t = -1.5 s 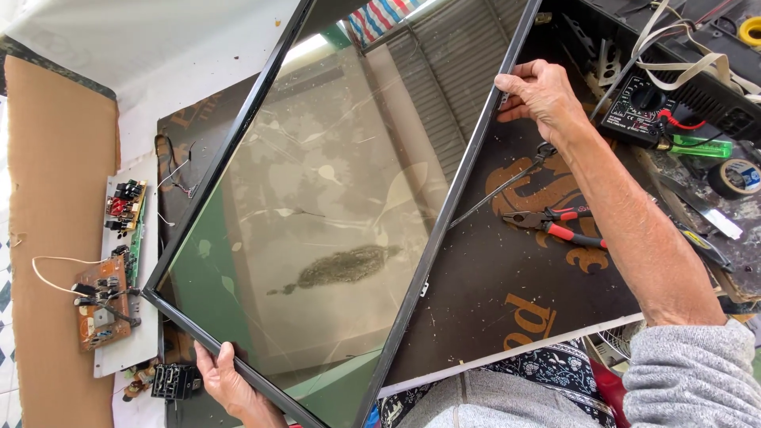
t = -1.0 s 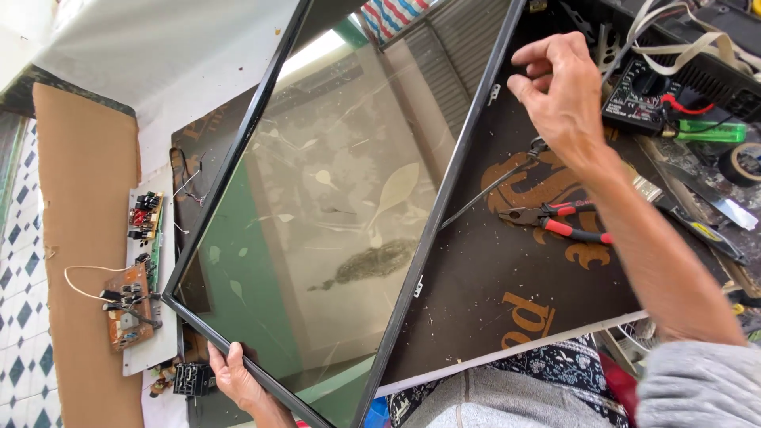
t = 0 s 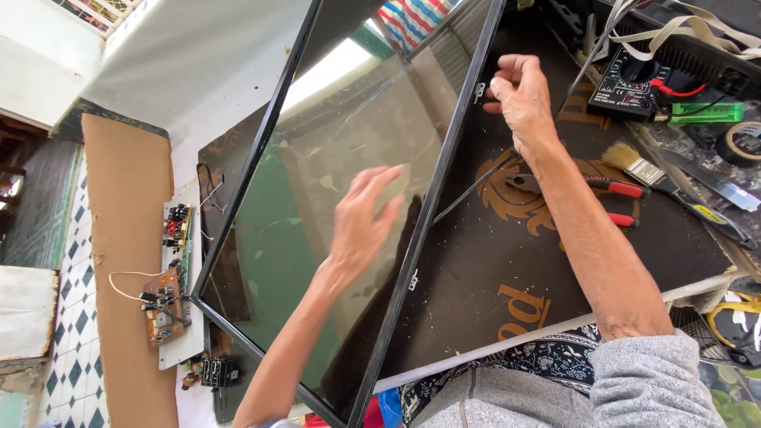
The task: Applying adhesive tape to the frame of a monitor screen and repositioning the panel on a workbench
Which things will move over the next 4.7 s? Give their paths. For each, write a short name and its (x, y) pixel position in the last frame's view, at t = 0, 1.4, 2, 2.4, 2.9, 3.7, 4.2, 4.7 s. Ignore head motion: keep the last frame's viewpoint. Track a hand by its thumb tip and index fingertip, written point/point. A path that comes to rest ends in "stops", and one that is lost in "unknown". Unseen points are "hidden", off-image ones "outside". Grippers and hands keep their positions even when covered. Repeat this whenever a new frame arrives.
black-framed monitor screen panel: (351, 184) (356, 180) (351, 182) (354, 182) (349, 186) (321, 212) (307, 262) (294, 306)
left hand: (397, 199)/(401, 170) (458, 156)/(447, 126) (459, 156)/(449, 129) (460, 154)/(450, 131) (459, 154)/(448, 128) (408, 318)/(393, 289) (353, 373)/(333, 349) outside
right hand: (497, 83)/(499, 63) (481, 90)/(480, 92) (479, 91)/(478, 94) (479, 90)/(479, 95) (481, 80)/(478, 95) (476, 98)/(474, 98) unknown

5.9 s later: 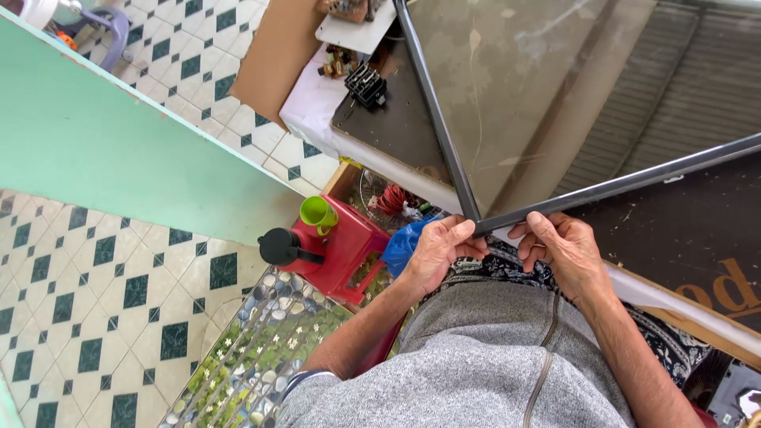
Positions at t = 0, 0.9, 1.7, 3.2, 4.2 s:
black-framed monitor screen panel: (601, 42) (733, 18) (661, 48) (697, 33) (709, 48)
left hand: (471, 223)/(479, 232) (478, 219)/(486, 228) (480, 225)/(489, 229) (478, 218)/(484, 227) (469, 209)/(462, 187)
right hand: (533, 217)/(521, 226) (606, 192)/(587, 201) (683, 167)/(664, 182) (673, 158)/(663, 173) outside

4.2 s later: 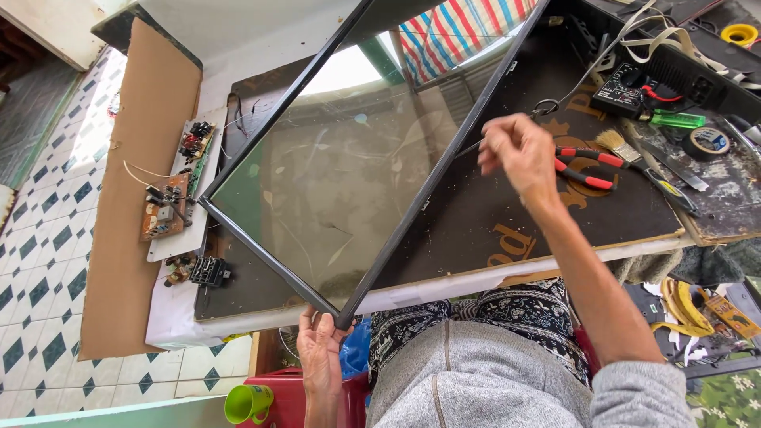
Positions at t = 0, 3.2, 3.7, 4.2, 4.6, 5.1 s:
black-framed monitor screen panel: (375, 143) (393, 144) (376, 155) (388, 148) stops
left hand: (326, 315)/(318, 301) (290, 307)/(291, 312) (284, 298)/(258, 288) (292, 303)/(277, 285) stops
right hand: (490, 131)/(484, 132) (546, 62)/(562, 33) (557, 133)/(549, 130) (595, 124)/(585, 118) (603, 101)/(594, 95) (564, 167)/(557, 160)

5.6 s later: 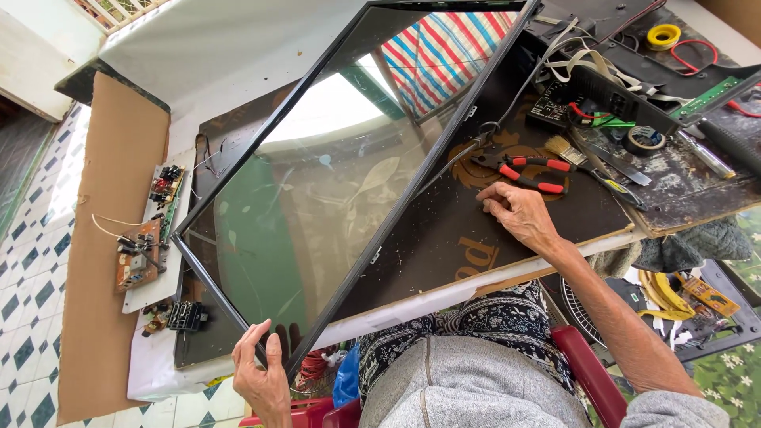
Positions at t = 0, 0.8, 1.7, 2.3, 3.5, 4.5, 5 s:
left hand: (272, 336)/(268, 325) (268, 337)/(264, 327) (270, 338)/(268, 327) (272, 340)/(278, 345) (268, 342)/(271, 333) (267, 342)/(271, 335) (253, 346)/(242, 335)

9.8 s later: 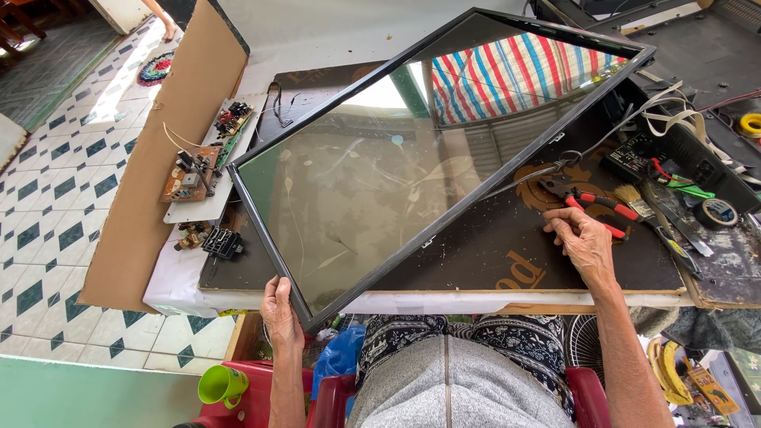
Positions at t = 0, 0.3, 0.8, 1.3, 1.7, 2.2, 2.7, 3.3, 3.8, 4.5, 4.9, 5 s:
black-framed monitor screen panel: (423, 157) (424, 156) (424, 154) (425, 153) (425, 154) (403, 160) (405, 162) (434, 155) (426, 155) (421, 155) (422, 152) (429, 150)
right hand: (555, 221)/(545, 216) (553, 220)/(546, 215) (553, 219)/(547, 214) (553, 219)/(547, 214) (549, 219)/(547, 221) (549, 216)/(550, 215) (552, 220)/(547, 228) (556, 224)/(553, 225) (558, 221)/(555, 224) (603, 117)/(576, 99) (602, 116)/(568, 98) (606, 123)/(565, 104)

